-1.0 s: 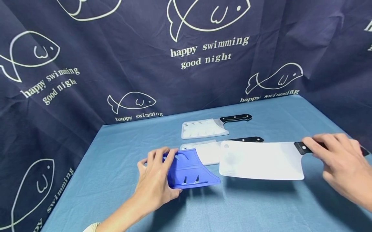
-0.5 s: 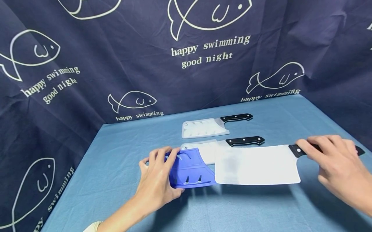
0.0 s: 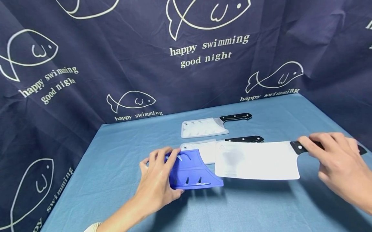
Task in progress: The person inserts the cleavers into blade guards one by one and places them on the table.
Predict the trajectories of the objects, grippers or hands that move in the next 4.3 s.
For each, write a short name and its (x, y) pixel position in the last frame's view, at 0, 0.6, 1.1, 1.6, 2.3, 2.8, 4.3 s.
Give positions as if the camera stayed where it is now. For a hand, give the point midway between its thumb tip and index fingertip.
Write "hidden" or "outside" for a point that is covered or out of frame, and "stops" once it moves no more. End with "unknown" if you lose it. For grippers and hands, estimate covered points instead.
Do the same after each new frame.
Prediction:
blue plastic blade guard: (189, 171) (189, 171) (188, 173) (189, 173) (192, 173) (213, 172) hidden
black-handled steel cleaver: (281, 158) (281, 159) (281, 162) (279, 163) (262, 166) (234, 164) hidden
left hand: (186, 171) (185, 171) (185, 173) (185, 172) (189, 172) (208, 172) unknown
right hand: (318, 149) (317, 150) (317, 155) (313, 156) (290, 160) (260, 163) unknown

